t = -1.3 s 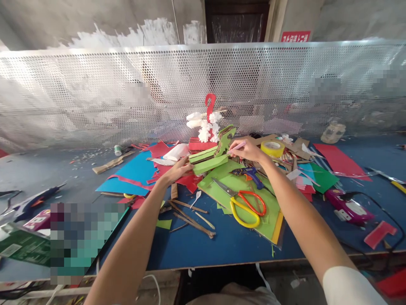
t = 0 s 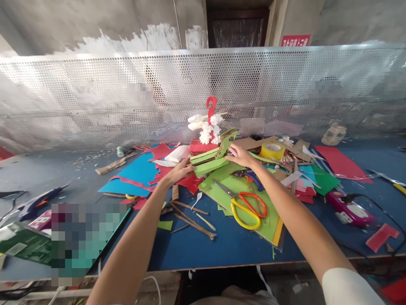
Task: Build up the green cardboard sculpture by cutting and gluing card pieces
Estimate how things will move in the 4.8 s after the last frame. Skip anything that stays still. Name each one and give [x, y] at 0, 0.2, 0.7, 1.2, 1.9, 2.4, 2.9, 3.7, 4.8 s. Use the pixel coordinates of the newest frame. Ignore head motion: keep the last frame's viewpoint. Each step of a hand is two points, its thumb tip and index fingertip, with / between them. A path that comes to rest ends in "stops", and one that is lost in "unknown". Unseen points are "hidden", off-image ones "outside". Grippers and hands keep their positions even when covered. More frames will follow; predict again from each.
green cardboard sculpture: [214, 158] [214, 158] [207, 155] stops
pink pen: [233, 152] [232, 153] [226, 150] [223, 153] [219, 151] [218, 151] [219, 151] [227, 140] [227, 149]
left hand: [197, 167]/[200, 156] [198, 168]/[200, 156] [187, 165]/[192, 156] [185, 168]/[188, 157] unknown
right hand: [225, 158]/[226, 151] [224, 158]/[225, 152] [218, 157]/[217, 150] [216, 159]/[215, 153] [210, 156]/[212, 150] [211, 156]/[212, 150] [209, 156]/[212, 150] [222, 145]/[221, 135] [219, 151]/[220, 153]

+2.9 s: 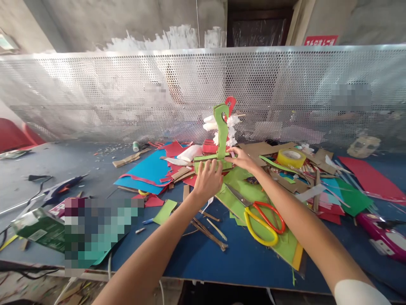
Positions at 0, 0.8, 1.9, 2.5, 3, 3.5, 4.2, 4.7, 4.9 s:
pink pen: [233, 154] [244, 143] [243, 153] [243, 153] [243, 153] [240, 154] [256, 162] [252, 175] [249, 175]
green card strip: hidden hidden hidden hidden hidden hidden [231, 180] [230, 198] [229, 200]
left hand: [221, 175]/[222, 162] [226, 175]/[225, 161] [227, 176]/[227, 160] [227, 175]/[227, 160] [227, 175]/[227, 160] [222, 173]/[225, 159] [207, 166]/[204, 154] [203, 159]/[198, 146] [208, 161]/[205, 150]
right hand: [223, 159]/[225, 153] [239, 149]/[237, 138] [235, 155]/[235, 157] [236, 156]/[236, 158] [236, 155]/[237, 157] [234, 157]/[234, 155] [250, 170]/[248, 167] [246, 180]/[244, 178] [242, 180]/[238, 178]

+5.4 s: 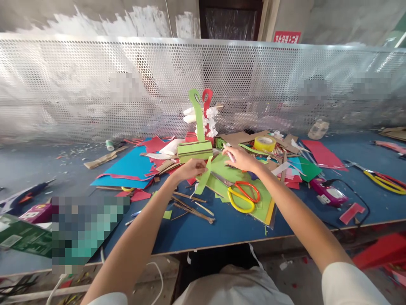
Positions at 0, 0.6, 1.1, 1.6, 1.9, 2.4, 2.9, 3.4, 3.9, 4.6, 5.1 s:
scissors with yellow and red handles: [236, 190] [236, 190] [245, 193] [254, 196] stops
pink pen: [230, 156] [239, 162] [231, 174] [212, 151] [205, 145] [210, 147] [225, 159] [230, 159] [229, 173] stops
green card strip: [205, 176] [201, 172] [200, 170] [199, 167] [198, 165] [199, 165] [216, 173] [217, 176] stops
left hand: [209, 171]/[204, 171] [202, 165]/[199, 165] [199, 161]/[197, 163] [196, 157]/[194, 158] [196, 157]/[194, 158] [199, 157]/[195, 159] [217, 167]/[210, 165] [214, 177]/[216, 172] [215, 183]/[215, 174] [215, 179]/[214, 173] [216, 179]/[214, 173]
right hand: [226, 164]/[223, 157] [240, 167]/[235, 161] [236, 181]/[231, 178] [209, 157]/[209, 149] [202, 152]/[200, 145] [208, 152]/[205, 145] [221, 165]/[220, 159] [219, 164]/[223, 166] [220, 179]/[223, 182] stops

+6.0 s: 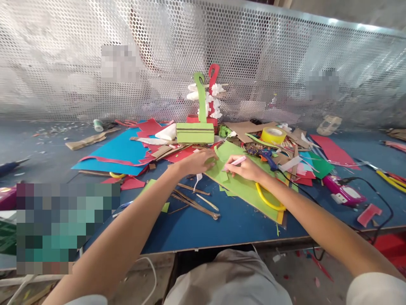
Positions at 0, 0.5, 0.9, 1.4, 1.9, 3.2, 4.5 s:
pink pen: [236, 162] [237, 161] [236, 162] [236, 161] [235, 160] [235, 156] [231, 149]
right hand: [225, 167]/[227, 171] [225, 166]/[227, 168] [227, 167]/[227, 168] [227, 165]/[226, 168] [227, 164]/[226, 166] [227, 160]/[227, 160] [224, 151]/[224, 152]

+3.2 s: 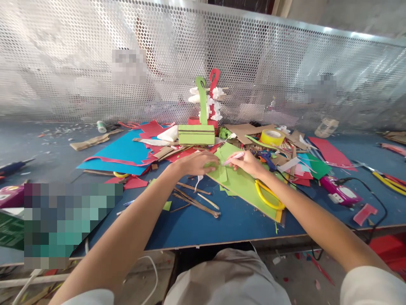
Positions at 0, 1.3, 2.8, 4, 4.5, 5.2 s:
pink pen: [235, 157] [231, 150] [234, 152] [231, 147] [232, 150] [232, 155]
green card strip: [222, 170] [222, 169] [222, 169] [220, 167] [218, 164] [214, 164]
left hand: [215, 168]/[221, 167] [214, 169]/[218, 167] [214, 168]/[221, 167] [217, 161]/[217, 155] [217, 161]/[221, 157] [216, 155]/[216, 157]
right hand: [227, 160]/[227, 161] [224, 152]/[224, 153] [227, 155]/[227, 158] [238, 159]/[226, 156] [226, 163]/[226, 164] [226, 158]/[226, 153]

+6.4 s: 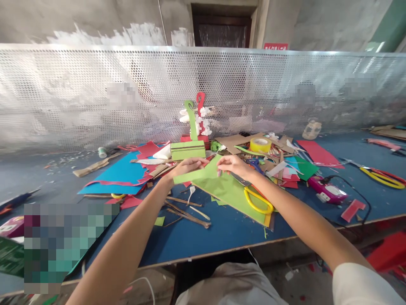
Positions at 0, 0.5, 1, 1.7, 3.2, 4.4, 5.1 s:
scissors with yellow and red handles: [252, 195] [252, 195] [252, 192] [222, 167] [219, 170] [219, 169] [230, 159]
green card strip: [200, 174] [201, 167] [194, 164] [180, 156] [182, 157] [181, 157] [203, 165]
left hand: [205, 164]/[209, 165] [216, 165]/[212, 174] [213, 162]/[208, 168] [194, 150]/[194, 154] [199, 148]/[199, 153] [201, 147]/[200, 154] [223, 165]/[219, 170]
right hand: [217, 169]/[218, 167] [215, 165]/[217, 165] [251, 192]/[247, 182] [214, 171]/[219, 166] [210, 172]/[214, 173] [209, 172]/[218, 173] [219, 164]/[224, 155]

